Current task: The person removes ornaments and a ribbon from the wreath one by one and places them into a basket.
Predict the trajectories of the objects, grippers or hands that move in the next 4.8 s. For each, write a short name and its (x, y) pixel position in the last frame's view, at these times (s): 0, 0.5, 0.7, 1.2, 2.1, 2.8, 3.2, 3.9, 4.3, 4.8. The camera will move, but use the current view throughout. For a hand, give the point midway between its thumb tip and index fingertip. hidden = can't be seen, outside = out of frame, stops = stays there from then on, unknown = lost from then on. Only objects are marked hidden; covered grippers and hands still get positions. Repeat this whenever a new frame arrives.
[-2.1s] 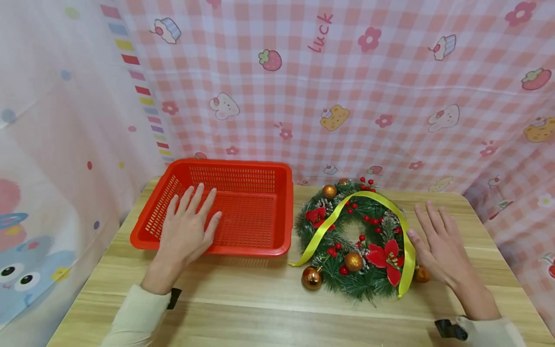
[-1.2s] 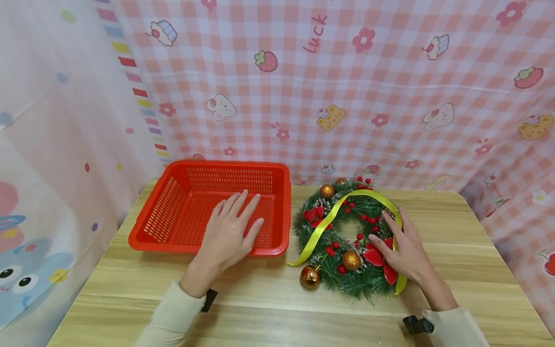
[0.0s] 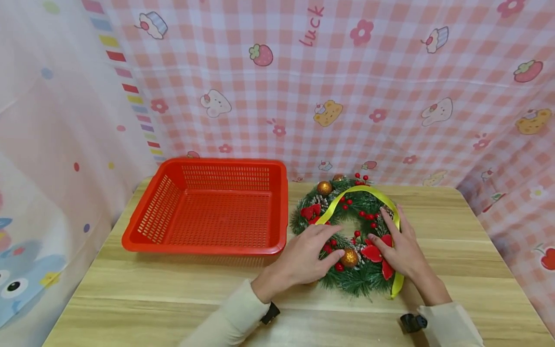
gold glitter ball ornament: (349, 257) (349, 257) (348, 256) (348, 258) (346, 252) (338, 243) (311, 228) (257, 213) (237, 212) (232, 213)
left hand: (341, 236) (350, 246) (351, 250) (351, 257) (349, 249) (342, 241) (315, 225) (262, 212) (243, 211) (239, 211)

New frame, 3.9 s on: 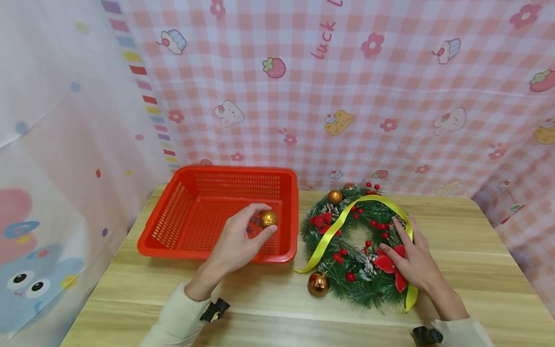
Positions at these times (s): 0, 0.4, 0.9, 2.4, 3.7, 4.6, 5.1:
gold glitter ball ornament: (268, 220) (248, 219) (243, 219) (221, 249) stops
left hand: (273, 219) (255, 218) (250, 218) (300, 225) (300, 225) (337, 260) (339, 256)

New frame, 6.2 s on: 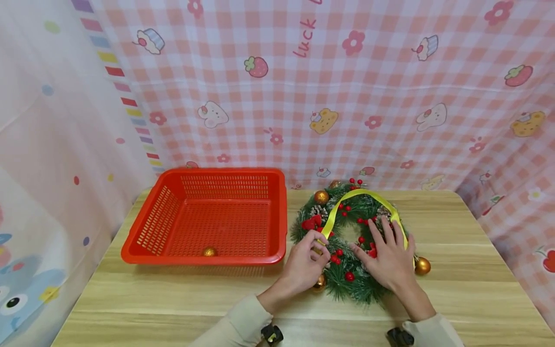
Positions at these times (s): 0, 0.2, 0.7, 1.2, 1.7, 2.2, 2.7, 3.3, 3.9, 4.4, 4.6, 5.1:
shiny copper ball ornament: (318, 281) (321, 283) (324, 283) (329, 287) (325, 283) (316, 271) (295, 251) (265, 233) (250, 232) (247, 234) (249, 241) (246, 235)
left hand: (326, 246) (326, 245) (332, 247) (339, 255) (334, 248) (324, 241) (302, 221) (268, 202) (253, 203) (249, 205) (251, 205) (274, 210)

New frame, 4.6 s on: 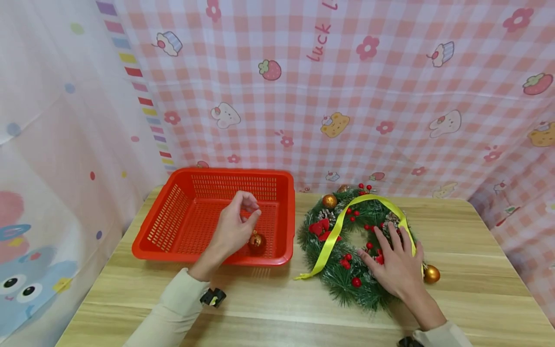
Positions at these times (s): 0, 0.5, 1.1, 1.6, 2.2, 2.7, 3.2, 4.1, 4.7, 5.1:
shiny copper ball ornament: (257, 242) (254, 236) (251, 229) stops
left hand: (259, 206) (283, 211) (296, 219) stops
right hand: (362, 237) (362, 236) (363, 240) (374, 235) (379, 232) (377, 230) (374, 224) (383, 228) (379, 224) (377, 223)

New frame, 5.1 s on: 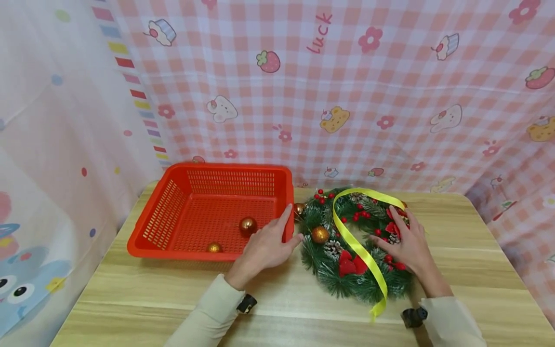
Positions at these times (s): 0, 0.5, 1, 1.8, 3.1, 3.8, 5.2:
gold glitter ball ornament: (320, 235) (320, 235) (327, 240) (327, 238) (324, 229) (312, 222) (258, 214)
left hand: (295, 217) (317, 221) (326, 232) (328, 233) (325, 222) (312, 213) (261, 207)

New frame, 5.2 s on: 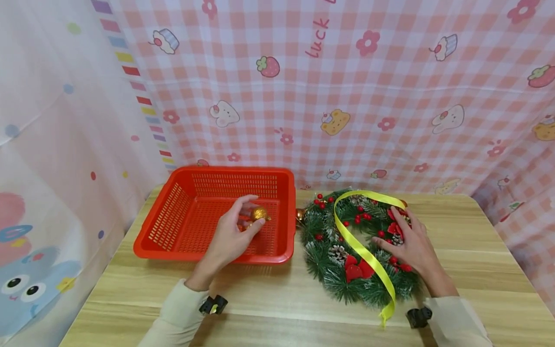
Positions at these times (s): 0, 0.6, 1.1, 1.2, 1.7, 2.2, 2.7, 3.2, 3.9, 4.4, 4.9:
gold glitter ball ornament: (259, 215) (256, 218) (260, 249) (260, 249) hidden hidden hidden hidden hidden hidden hidden
left hand: (262, 208) (258, 211) (259, 210) (262, 211) (291, 219) stops
right hand: (378, 220) (378, 220) (378, 220) (377, 220) (378, 220) (379, 219) (377, 217) (398, 213) (387, 235) (391, 226) (396, 222)

